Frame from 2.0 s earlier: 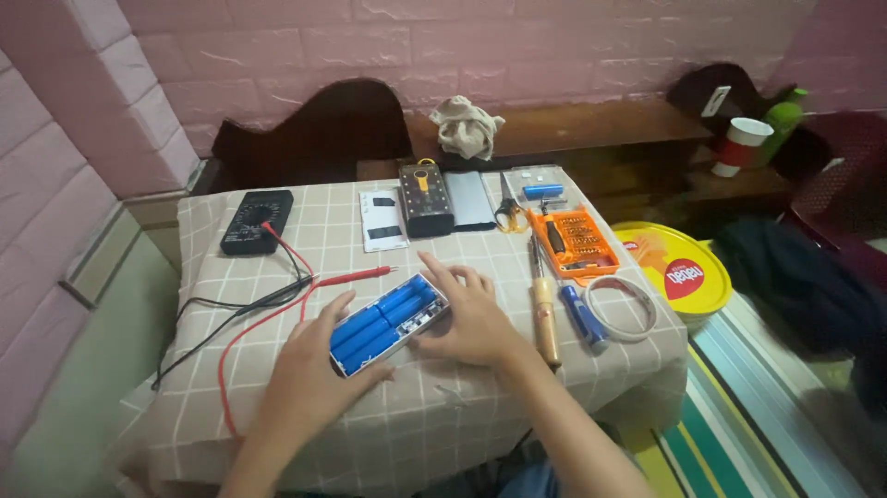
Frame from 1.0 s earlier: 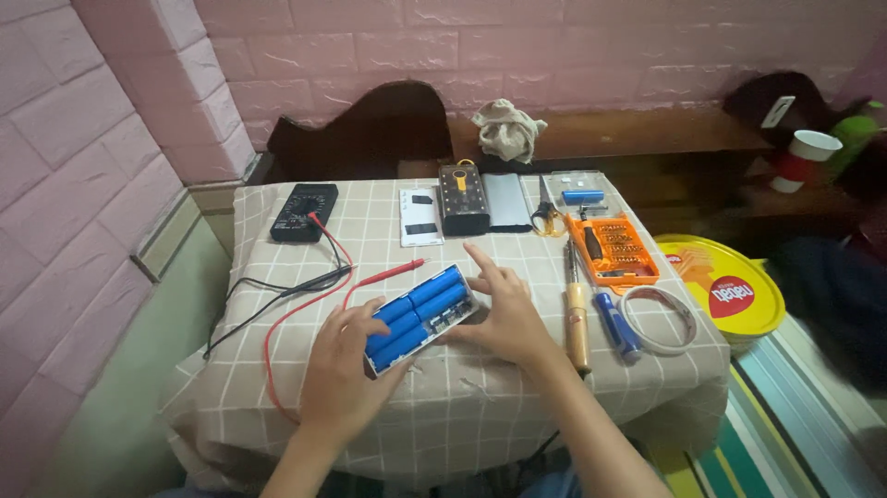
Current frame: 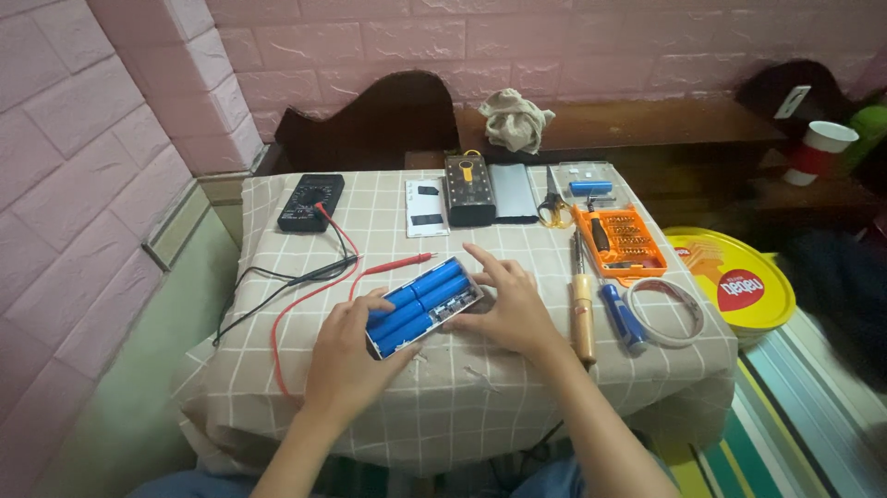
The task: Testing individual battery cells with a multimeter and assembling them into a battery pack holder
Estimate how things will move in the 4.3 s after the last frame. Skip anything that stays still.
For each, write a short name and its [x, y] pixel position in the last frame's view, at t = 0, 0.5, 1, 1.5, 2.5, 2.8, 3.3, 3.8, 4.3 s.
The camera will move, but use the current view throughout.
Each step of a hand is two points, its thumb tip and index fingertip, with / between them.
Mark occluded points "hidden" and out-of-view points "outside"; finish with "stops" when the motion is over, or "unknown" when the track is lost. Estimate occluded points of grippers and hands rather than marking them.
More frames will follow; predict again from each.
white battery holder with blue cells: [423, 307] [423, 307] [422, 307] [427, 307] [422, 306] [416, 308] [443, 325] stops
black test probe with lead: [328, 268] [328, 268] [328, 268] [328, 268] [328, 268] [328, 268] [328, 268] [307, 266] [340, 237]
left hand: [413, 354]/[388, 307] [415, 354]/[385, 305] [416, 351]/[385, 303] [399, 354]/[402, 302] [402, 350]/[395, 314] [398, 352]/[367, 307] [409, 355]/[402, 319] [298, 282]/[296, 271] [347, 261]/[365, 250]
right hand: [444, 333]/[462, 243] [442, 333]/[461, 246] [442, 328]/[459, 250] [453, 319]/[465, 252] [454, 309]/[463, 270] [453, 318]/[456, 273] [476, 294]/[464, 263] [480, 287]/[469, 267] [485, 283]/[472, 266]

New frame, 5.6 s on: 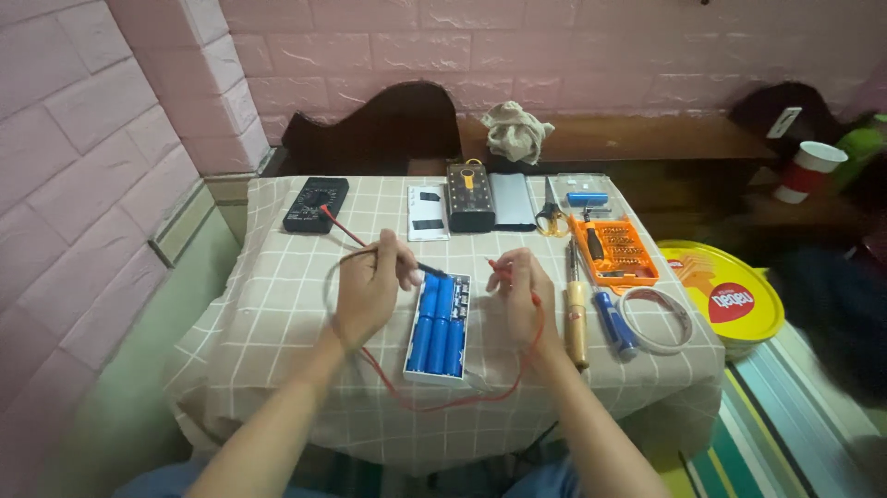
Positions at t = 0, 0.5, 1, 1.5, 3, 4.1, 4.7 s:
red test probe with lead: [511, 279] [492, 288] [489, 271] [481, 275] [477, 277] stops
left hand: [392, 231]/[422, 267] [428, 261]/[411, 258] [427, 259]/[428, 256] [420, 255]/[434, 266] [426, 259]/[432, 272] stops
right hand: [520, 251]/[495, 270] [468, 280]/[462, 269] [487, 261]/[471, 273] [477, 267]/[478, 283] [471, 269]/[470, 283] [473, 273]/[470, 290] [475, 273]/[471, 291]

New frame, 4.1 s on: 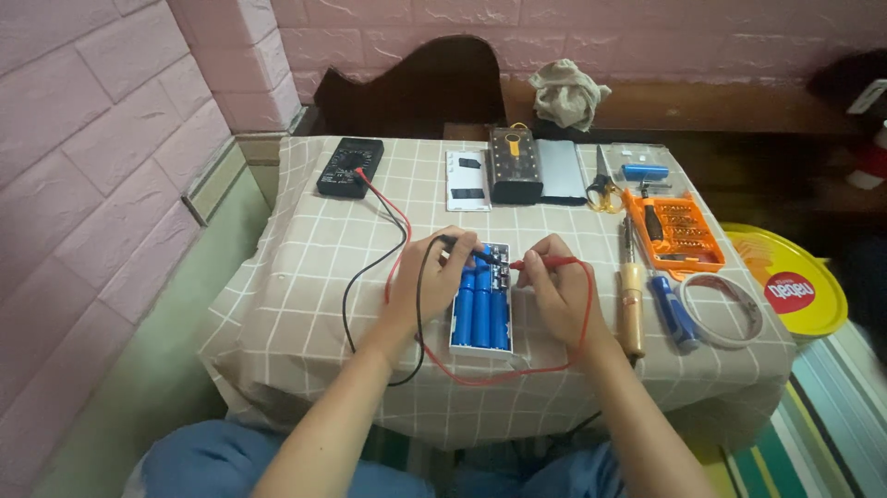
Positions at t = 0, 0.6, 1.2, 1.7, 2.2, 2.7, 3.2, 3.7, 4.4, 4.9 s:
black multimeter: [351, 167] [351, 167] [351, 167] [351, 167] [351, 167] [351, 167] [357, 161] [356, 181] [394, 189] [378, 200]
black test probe with lead: [471, 249] [471, 250] [472, 255] [471, 255] [470, 255] [411, 231] [345, 146] [343, 155] [397, 176] [473, 253]
red test probe with lead: [542, 263] [542, 265] [547, 267] [545, 270] [545, 269] [565, 237] [550, 238] [548, 247] [561, 248] [541, 255]
left hand: [476, 234]/[482, 251] [479, 235]/[480, 252] [474, 233]/[479, 255] [471, 230]/[477, 255] [473, 233]/[477, 257] [402, 185]/[414, 216] [356, 151]/[345, 148] [342, 178]/[344, 171] [398, 140]/[418, 158] [492, 229]/[491, 256]
right hand: [529, 252]/[523, 270] [531, 253]/[523, 272] [537, 251]/[527, 276] [538, 252]/[530, 277] [538, 253]/[529, 277] [551, 235]/[540, 223] [531, 245]/[524, 232] [529, 248]/[524, 236] [567, 228]/[552, 233] [526, 261]/[524, 243]

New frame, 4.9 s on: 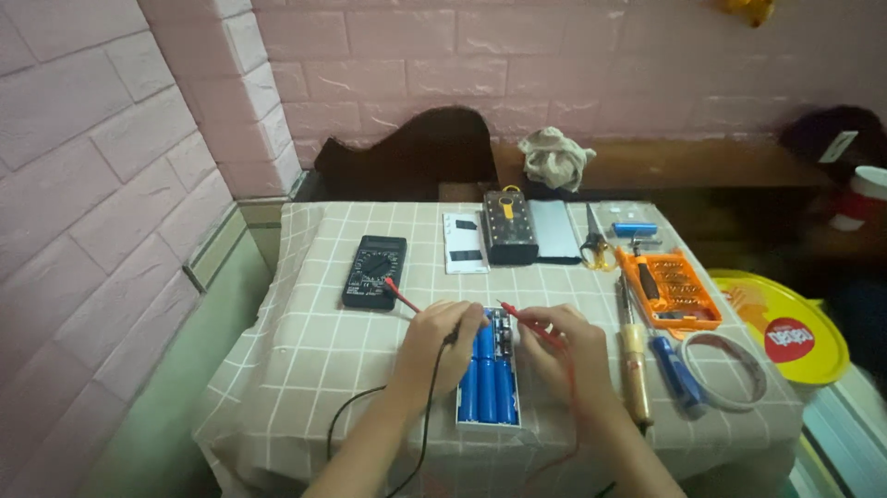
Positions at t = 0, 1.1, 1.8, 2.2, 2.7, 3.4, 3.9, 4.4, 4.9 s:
black test probe with lead: [464, 328] [473, 326] [470, 312] [439, 296] [443, 296] [443, 295] [448, 299] stops
red test probe with lead: [532, 324] [528, 320] [528, 319] [520, 322] [509, 360] [502, 360] [518, 358] stops
left hand: [482, 304]/[483, 329] [485, 326]/[497, 318] [482, 314]/[492, 312] [451, 292]/[459, 295] [454, 291]/[461, 296] [454, 290]/[460, 294] [464, 298]/[469, 305] stops
right hand: [518, 330]/[515, 313] [516, 316]/[515, 320] [520, 313]/[515, 322] [518, 321]/[509, 321] [510, 360]/[497, 360] [501, 362]/[490, 363] [519, 353]/[506, 364] stops

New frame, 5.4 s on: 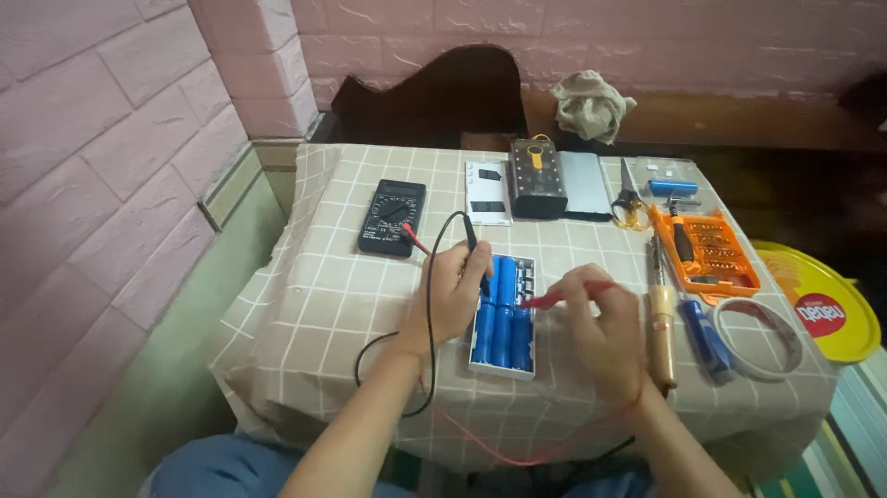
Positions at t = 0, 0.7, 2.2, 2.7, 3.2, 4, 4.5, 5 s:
black test probe with lead: [475, 252] [479, 253] [486, 261] [489, 262] [492, 266] stops
red test probe with lead: [557, 295] [524, 334] [537, 329] [561, 314] [553, 322] [565, 279] stops
left hand: [486, 244]/[489, 281] [494, 249]/[490, 285] [501, 252]/[495, 289] [505, 253]/[499, 290] [508, 256]/[503, 293] [512, 267]/[520, 272] stops
right hand: [564, 277]/[542, 307] [529, 308]/[525, 333] [535, 299]/[532, 330] [561, 275]/[553, 313] [542, 290]/[540, 327] [567, 263]/[551, 283] stops

